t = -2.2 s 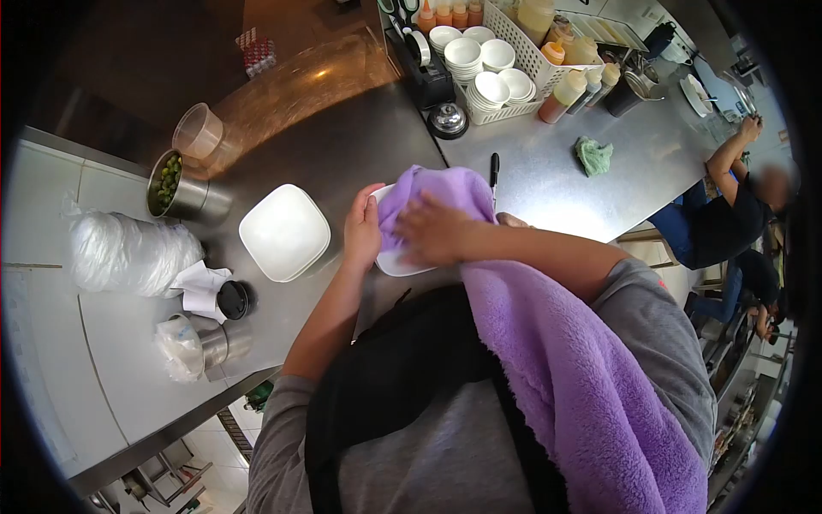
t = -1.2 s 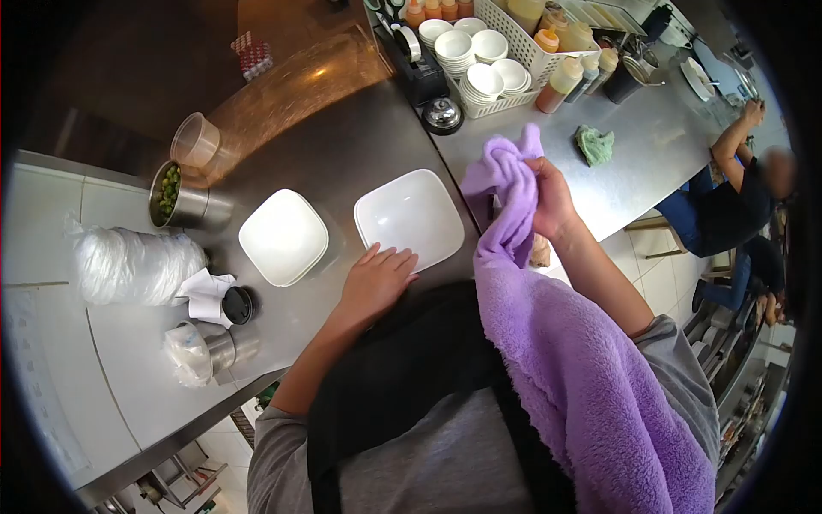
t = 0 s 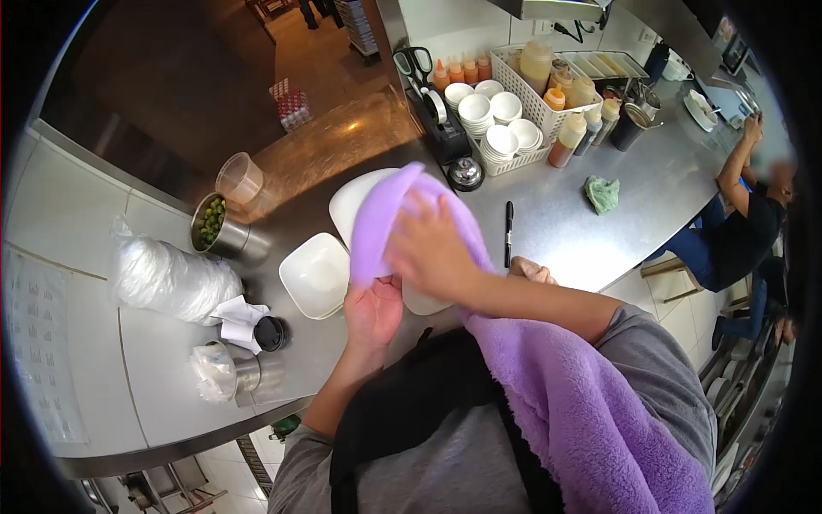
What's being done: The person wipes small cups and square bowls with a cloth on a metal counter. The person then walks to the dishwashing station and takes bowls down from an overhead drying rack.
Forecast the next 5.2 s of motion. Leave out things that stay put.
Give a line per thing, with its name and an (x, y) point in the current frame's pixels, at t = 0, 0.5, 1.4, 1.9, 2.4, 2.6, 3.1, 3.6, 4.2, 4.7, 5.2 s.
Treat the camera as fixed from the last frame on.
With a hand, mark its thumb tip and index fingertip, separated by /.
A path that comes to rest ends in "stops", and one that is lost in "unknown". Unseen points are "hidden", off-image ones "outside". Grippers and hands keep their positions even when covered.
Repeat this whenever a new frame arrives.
purple towel: (527, 353) (541, 355) (555, 357) (550, 353) (568, 358) (560, 356) (580, 364) (577, 358) (567, 317) (550, 302) (516, 306)
white square bowl: (375, 216) (381, 213) (312, 272) stops
white square bowl: (424, 296) (424, 296) (424, 296) (424, 296) (414, 261) (420, 268) (421, 264) (417, 270) (412, 274) (416, 277) (410, 257)
left hand: (354, 262)/(367, 241) (334, 261)/(350, 235) (290, 298)/(286, 281) (344, 277)/(332, 256) (392, 258)/(386, 241) (394, 261)/(390, 242) (395, 263)/(391, 239) (392, 263)/(389, 239) (438, 296)/(434, 271) (441, 317)/(443, 305) (396, 262)/(406, 249)
right hand: (396, 245)/(393, 224) (416, 173)/(411, 179) (458, 210)/(459, 206) (435, 281)/(425, 257) (452, 291)/(445, 278) (428, 271)/(418, 256) (453, 314)/(441, 300) (459, 301)/(452, 296) (493, 253)/(471, 247) (499, 204)/(489, 183) (413, 228)/(406, 201)

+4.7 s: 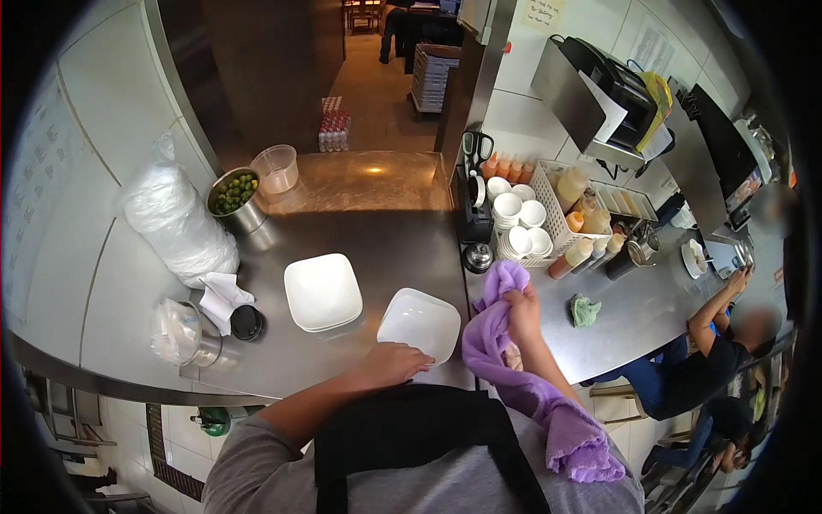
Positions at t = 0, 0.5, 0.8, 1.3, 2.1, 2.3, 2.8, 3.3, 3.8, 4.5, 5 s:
purple towel: (520, 383) (497, 376) (497, 380) (500, 380) (505, 379) (494, 361) (513, 392) (517, 394) (524, 386) (533, 390) (522, 389)
white square bowl: (419, 326) (432, 307) (431, 297) (411, 262) (400, 298) (377, 284) (352, 288) (323, 290) stops
white square bowl: hidden (450, 350) (450, 350) (450, 350) (450, 350) (450, 350) (450, 350) (450, 350) (416, 316) (413, 319) (420, 321)
left hand: (423, 368)/(428, 359) (417, 307)/(428, 300) (411, 306)/(424, 297) (365, 277)/(386, 264) (379, 280)/(388, 273) (345, 269)/(365, 265) (321, 269)/(324, 273) (296, 275)/(285, 261) (384, 316)/(385, 299) stops
right hand: (506, 291)/(504, 273) (437, 285)/(438, 261) (443, 254)/(442, 254) (437, 281)/(441, 271) (389, 337)/(406, 305) (409, 351)/(408, 336) (420, 313)/(411, 313) (447, 344)/(456, 308) (410, 324)/(403, 313) (412, 343)/(412, 337) (404, 321)/(404, 307)

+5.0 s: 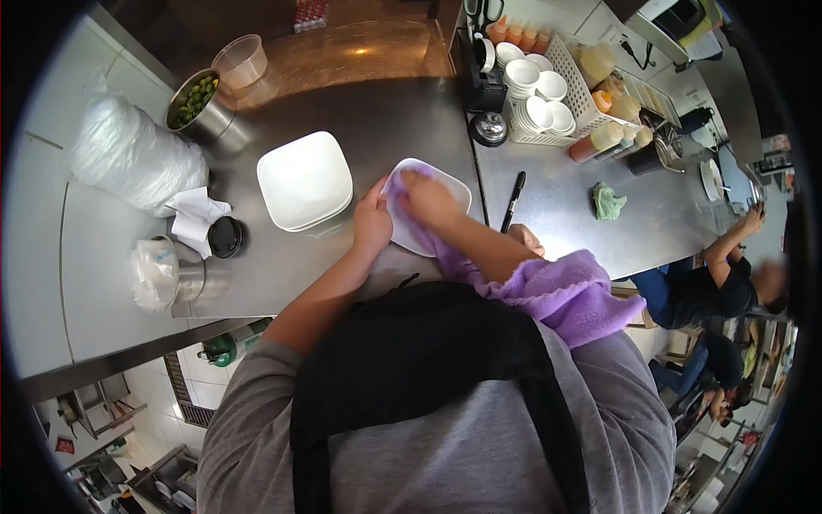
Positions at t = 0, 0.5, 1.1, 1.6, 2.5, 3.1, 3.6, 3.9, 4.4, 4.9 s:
purple towel: (546, 289) (559, 290) (540, 288) (556, 299) (544, 271) (540, 265) (527, 240) (524, 226) (539, 220) (541, 263)
white square bowl: (428, 206) (418, 200) (429, 196) (432, 195) (466, 182) (465, 161) (506, 137) (515, 108) (557, 88) (499, 130)
left hand: (384, 196)/(388, 179) (378, 193)/(382, 175) (383, 190)/(387, 173) (386, 189)/(387, 169) (418, 184)/(435, 175) (403, 173)/(421, 160) (388, 165)/(409, 149) (368, 154)/(395, 128) (341, 142)/(388, 113) (374, 135)/(377, 95)
right hand: (404, 205)/(404, 187) (430, 204)/(431, 189) (408, 210)/(400, 196) (437, 236)/(434, 233) (455, 185)/(443, 160) (432, 148)/(428, 132) (417, 171)/(413, 143) (446, 145)/(442, 115) (510, 84)/(481, 88) (428, 249)/(426, 192)

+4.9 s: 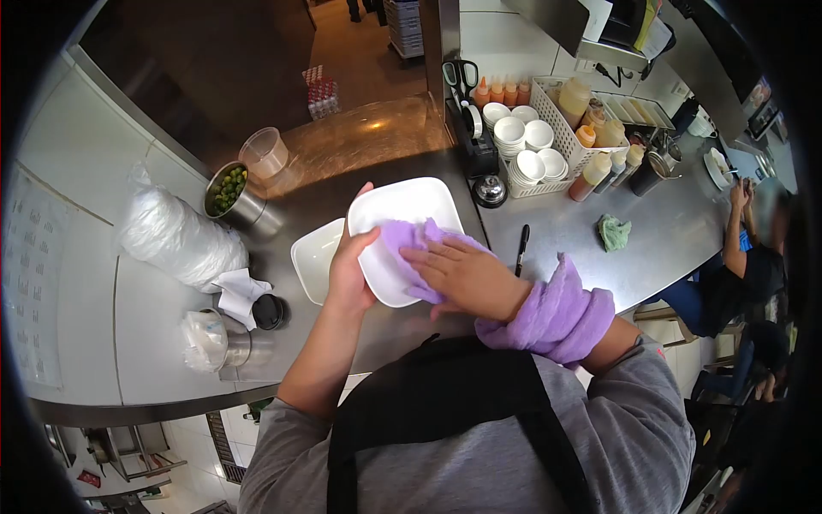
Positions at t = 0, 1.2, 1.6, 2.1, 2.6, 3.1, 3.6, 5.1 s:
purple towel: (533, 308) (489, 293) (507, 269) (511, 268) (510, 279) (514, 267) (529, 287) (469, 294)
white square bowl: (406, 239) (393, 220) (387, 203) (389, 189) (389, 196) (391, 202) (380, 234) (335, 262)
left hand: (374, 227)/(375, 190) (371, 238)/(342, 182) (356, 204)/(329, 171) (331, 185)/(324, 157) (313, 197)/(311, 169) (346, 199)/(353, 189) (333, 230)/(345, 212) (306, 258)/(302, 244)
right hand: (434, 311)/(425, 265) (424, 218)/(423, 219) (432, 185)/(428, 183) (434, 176)/(430, 169) (433, 196)/(427, 175) (456, 172)/(429, 183) (411, 264)/(392, 232) (363, 281)/(371, 266)

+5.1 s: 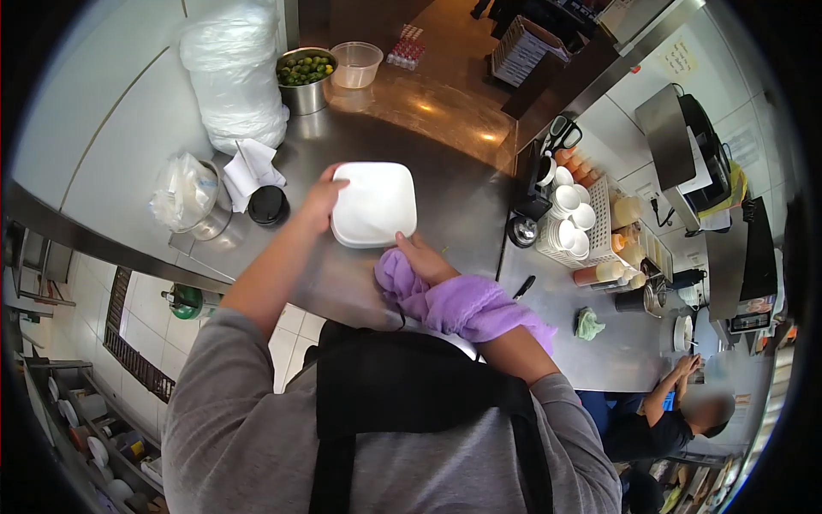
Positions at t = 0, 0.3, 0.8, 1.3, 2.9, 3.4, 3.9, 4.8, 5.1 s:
purple towel: (460, 302) (464, 330) (476, 335) (382, 372) (90, 282) stops
white square bowl: (374, 202) (355, 187) (355, 187) (355, 187) hidden hidden hidden hidden hidden
left hand: (350, 180)/(349, 165) (360, 156)/(355, 129) (439, 338)/(460, 316) (322, 409)/(290, 374) (160, 455)/(169, 460) (48, 390)/(48, 391) (36, 368)/(38, 368) unknown
right hand: (396, 236)/(402, 226) (387, 275)/(385, 267) (406, 314)/(397, 290) (429, 407)/(412, 366) (114, 293)/(120, 289) (77, 288)/(83, 285) unknown

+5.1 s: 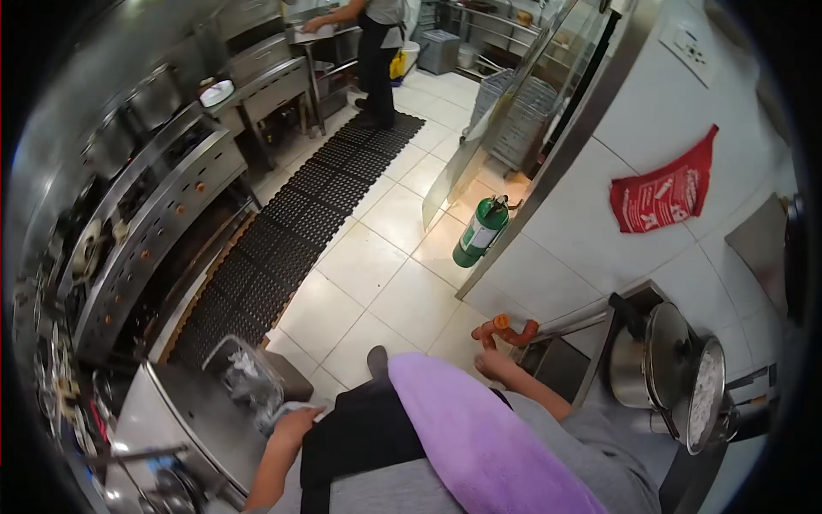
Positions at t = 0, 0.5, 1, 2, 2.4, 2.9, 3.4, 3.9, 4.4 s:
left hand: (321, 426)/(322, 406) (371, 167)/(377, 151) (307, 207)/(300, 211) (430, 74)/(428, 76) (442, 50)/(442, 51) (452, 39)/(452, 39) (453, 46)/(449, 49) (500, 29)/(500, 29) (467, 47)/(462, 49)
right hand: (482, 367)/(482, 368) (483, 302)/(483, 303) (468, 130)/(467, 133) (504, 84)/(505, 86) (491, 90)/(499, 94) (489, 79)/(490, 82) (514, 63)/(515, 66) (509, 36)/(509, 39) (551, 5)/(550, 6)

